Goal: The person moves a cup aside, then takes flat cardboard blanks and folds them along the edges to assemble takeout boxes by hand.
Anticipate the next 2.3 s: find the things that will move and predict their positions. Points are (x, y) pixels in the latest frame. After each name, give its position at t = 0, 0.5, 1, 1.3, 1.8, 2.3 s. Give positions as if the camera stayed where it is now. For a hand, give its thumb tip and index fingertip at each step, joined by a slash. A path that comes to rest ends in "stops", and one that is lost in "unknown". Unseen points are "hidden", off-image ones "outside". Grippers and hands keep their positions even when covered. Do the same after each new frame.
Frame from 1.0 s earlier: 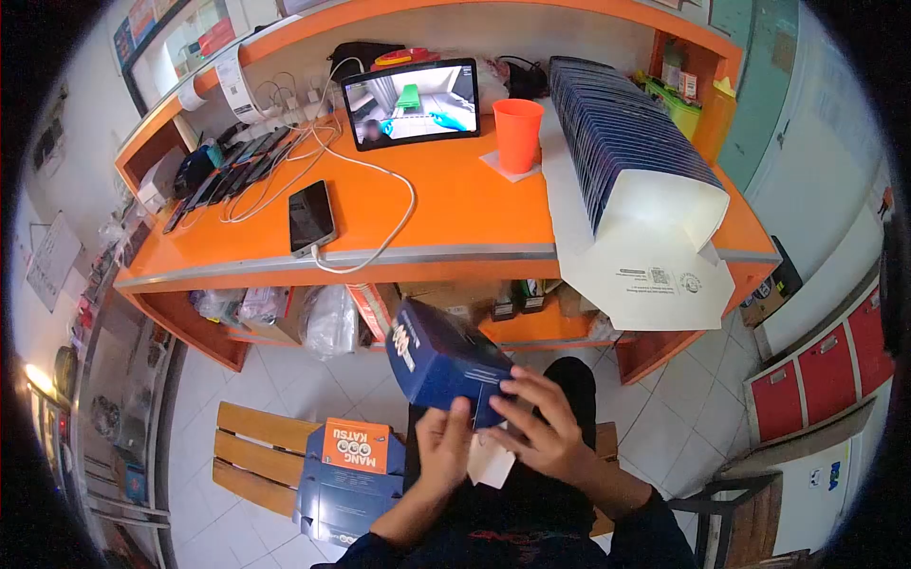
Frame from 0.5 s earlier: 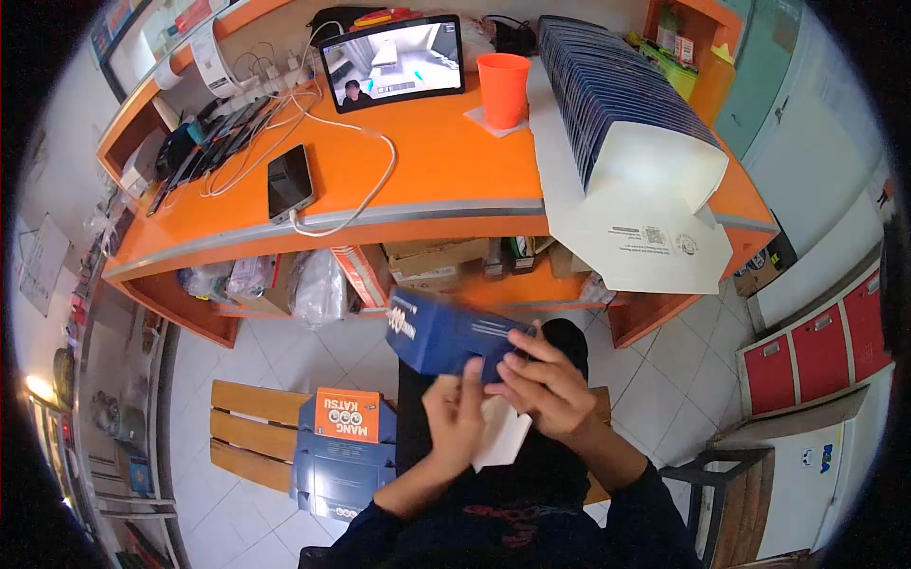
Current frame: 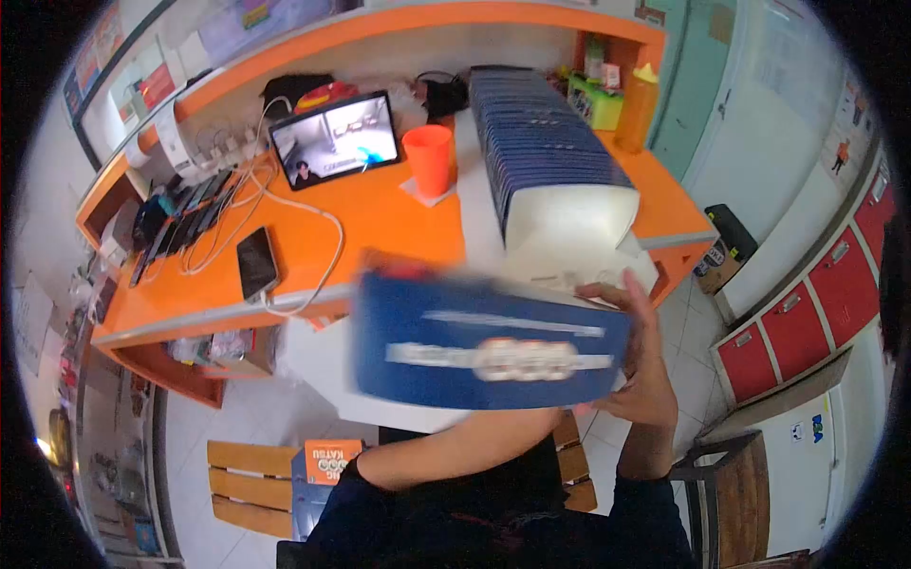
blue cardboard takeout box: (484, 349) (590, 260) (587, 266) (578, 258) (569, 254) (568, 255)
left hand: (557, 390)/(568, 358) (539, 270)/(515, 253) (528, 254)/(504, 231) (515, 250)/(490, 231) (518, 227)/(503, 173) (515, 232)/(513, 186)
right hand: (568, 394)/(622, 271) (660, 237)/(663, 201) (651, 253)/(662, 218) (637, 243)/(651, 208) (628, 247)/(635, 205) (630, 242)/(634, 200)

